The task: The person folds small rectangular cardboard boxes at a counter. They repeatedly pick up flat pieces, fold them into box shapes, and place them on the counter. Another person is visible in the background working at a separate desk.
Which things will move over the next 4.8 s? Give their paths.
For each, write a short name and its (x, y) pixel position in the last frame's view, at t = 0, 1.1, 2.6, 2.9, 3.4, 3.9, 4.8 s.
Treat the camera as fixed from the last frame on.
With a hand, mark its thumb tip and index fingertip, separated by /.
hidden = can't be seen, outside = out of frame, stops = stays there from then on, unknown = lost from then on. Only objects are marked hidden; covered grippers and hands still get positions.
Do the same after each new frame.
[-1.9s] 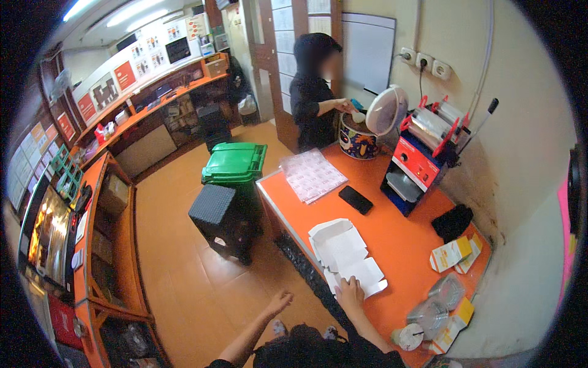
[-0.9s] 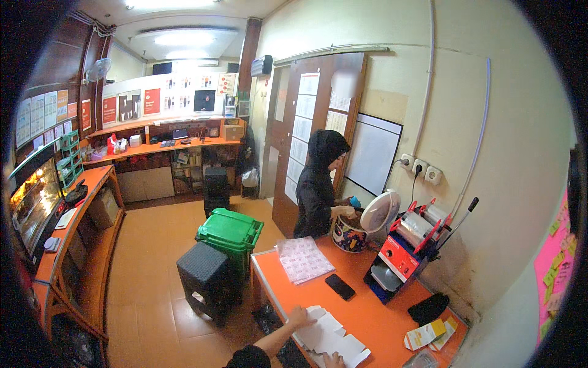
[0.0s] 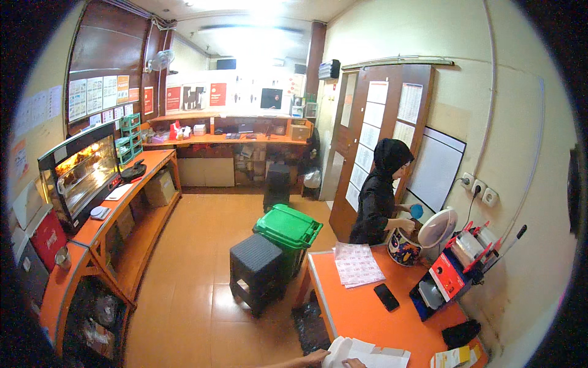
yellow, orange and green printed cardboard box: (367, 356) (384, 359) (350, 336) (319, 327) (333, 332) (323, 333) (308, 335)
left hand: (336, 356)/(326, 352) (354, 356)/(362, 357) (334, 343)/(332, 332) (334, 339)/(334, 333) (338, 343)/(335, 338) (341, 344)/(340, 340) (336, 347)/(336, 339)
right hand: (334, 365)/(346, 359) (376, 361)/(381, 358) (353, 333)/(358, 329) (338, 343)/(347, 336) (348, 345)/(353, 340) (354, 340)/(356, 340) (342, 341)/(349, 328)

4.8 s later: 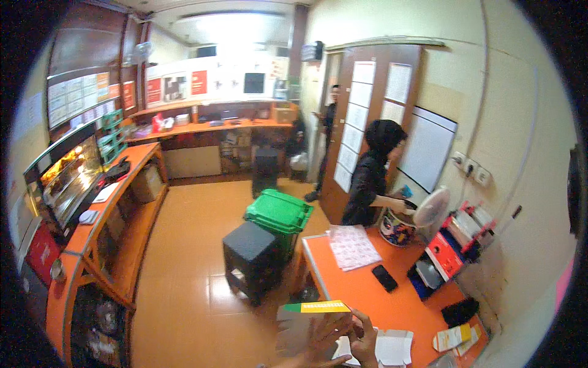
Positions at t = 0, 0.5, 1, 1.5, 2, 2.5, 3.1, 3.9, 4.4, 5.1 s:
yellow, orange and green printed cardboard box: (311, 327) (318, 318) (313, 326) (320, 323) (327, 324) (329, 337) (344, 348) (348, 351) (358, 347) (372, 340)
left hand: (341, 336)/(339, 328) (330, 335)/(327, 328) (322, 335)/(321, 332) (328, 334)/(325, 329) (347, 343)/(341, 332) (360, 348)/(358, 341) (364, 355)/(364, 351) (362, 360)/(363, 357) (377, 349)/(377, 343) (371, 334)/(371, 334)
right hand: (346, 329)/(352, 316) (346, 331)/(353, 323) (338, 341)/(337, 332) (330, 348)/(338, 336) (358, 343)/(357, 339) (382, 343)/(385, 337) (381, 350)/(384, 344) (385, 360)/(387, 359) (395, 351)/(395, 348) (396, 342)/(396, 339)

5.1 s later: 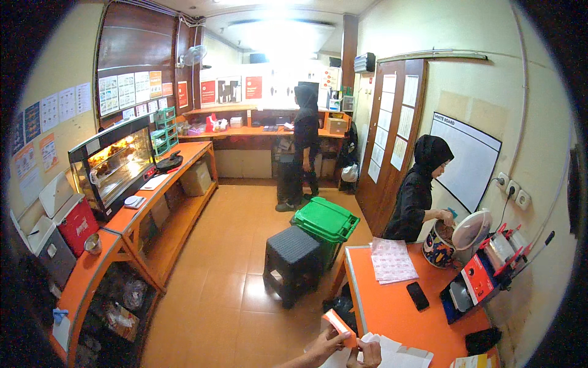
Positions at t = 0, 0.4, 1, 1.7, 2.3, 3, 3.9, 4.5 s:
yellow, orange and green printed cardboard box: (341, 335) (343, 331) (340, 339) (342, 339) (339, 337) (328, 329) (323, 335) (313, 334)
left hand: (343, 330)/(346, 331) (346, 338)/(346, 331) (345, 348)/(343, 345) (345, 347)/(345, 344) (344, 348)/(343, 345) (339, 334)/(342, 331) (341, 350)/(347, 345) (337, 350)/(344, 345)
right hand: (361, 344)/(362, 341) (363, 347)/(366, 338) (371, 347)/(367, 343) (360, 351)/(364, 345) (354, 353)/(356, 347) (359, 349)/(363, 343) (361, 343)/(364, 339) (347, 343)/(348, 335)

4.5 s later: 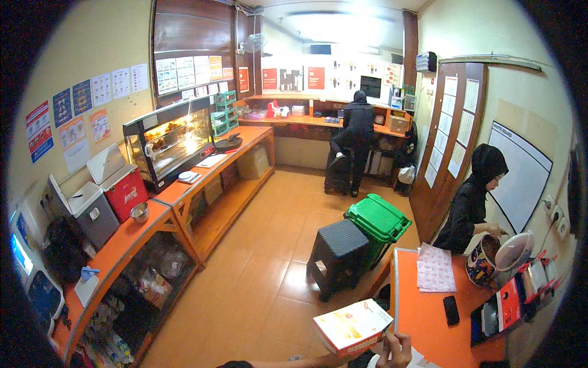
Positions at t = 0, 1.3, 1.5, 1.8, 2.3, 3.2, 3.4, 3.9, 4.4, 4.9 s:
yellow, orange and green printed cardboard box: (354, 328) (351, 321) (358, 326) (353, 323) (389, 343) (390, 352) (393, 345) (412, 352) (403, 352) (376, 364)
left hand: (371, 349)/(378, 345) (371, 347)/(380, 344) (369, 347)/(379, 344) (369, 335)/(380, 336) (363, 350)/(377, 345) (369, 319)/(374, 317) (369, 319)/(374, 307) (368, 347)/(377, 340) (371, 340)/(378, 327) (364, 339)/(366, 339)
right hand: (386, 342)/(390, 334) (385, 339)/(392, 328) (392, 337)/(395, 333) (379, 339)/(383, 331) (418, 335)/(423, 320) (373, 347)/(382, 336) (384, 351)/(387, 346) (415, 364)/(412, 358) (389, 363)/(398, 355) outside/(394, 353)

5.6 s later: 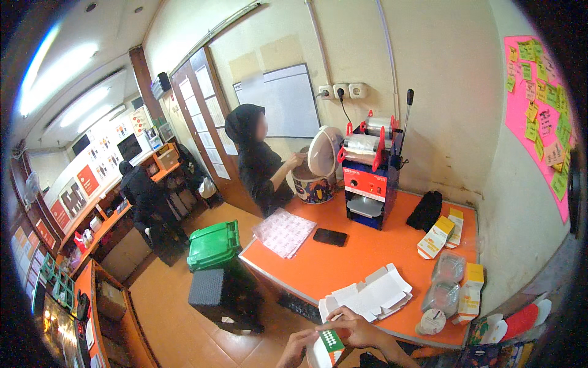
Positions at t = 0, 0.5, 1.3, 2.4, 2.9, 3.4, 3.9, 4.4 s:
yellow, orange and green printed cardboard box: (326, 348) (421, 232) (460, 203) stops
yellow, orange and green printed cardboard box: (366, 296) (366, 296) (368, 299) (381, 290) (369, 313) (352, 331) (282, 322) (273, 319)
left hand: (314, 337)/(320, 336) (274, 321)/(295, 318) (302, 341)/(312, 340) (350, 325)/(345, 312) (322, 312)/(324, 307) (302, 323)/(292, 320) (303, 324)/(293, 322) (295, 325)/(292, 325)
right hand: (334, 338)/(321, 330) (421, 263)/(419, 258) (343, 304)/(346, 303) (375, 289)/(376, 288) (337, 302)/(336, 290) (314, 327)/(296, 319) (303, 325)/(299, 305) (304, 319)/(303, 316)

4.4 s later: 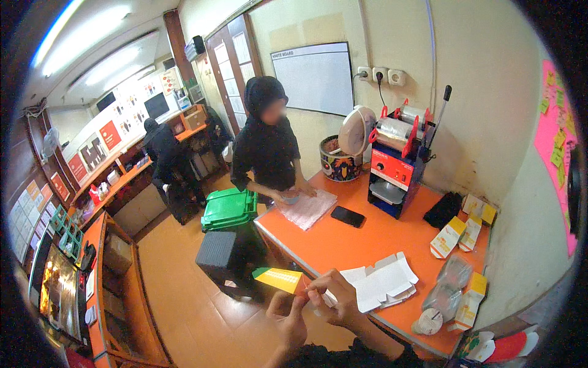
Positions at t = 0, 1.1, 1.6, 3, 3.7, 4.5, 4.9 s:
yellow, orange and green printed cardboard box: (283, 285) (283, 287) (283, 294) (258, 277) (283, 315) (308, 300) (295, 284)
left hand: (302, 296)/(298, 296) (324, 306)/(315, 291) (294, 304)/(290, 297) (317, 310)/(308, 301) (306, 312)/(308, 303) (262, 305)/(283, 292) (296, 300)/(293, 289)
right hand: (312, 291)/(312, 287) (323, 288)/(320, 279) (313, 307)/(302, 295) (316, 298)/(313, 288) (315, 311)/(306, 302) (322, 302)/(324, 287) (313, 305)/(307, 292)

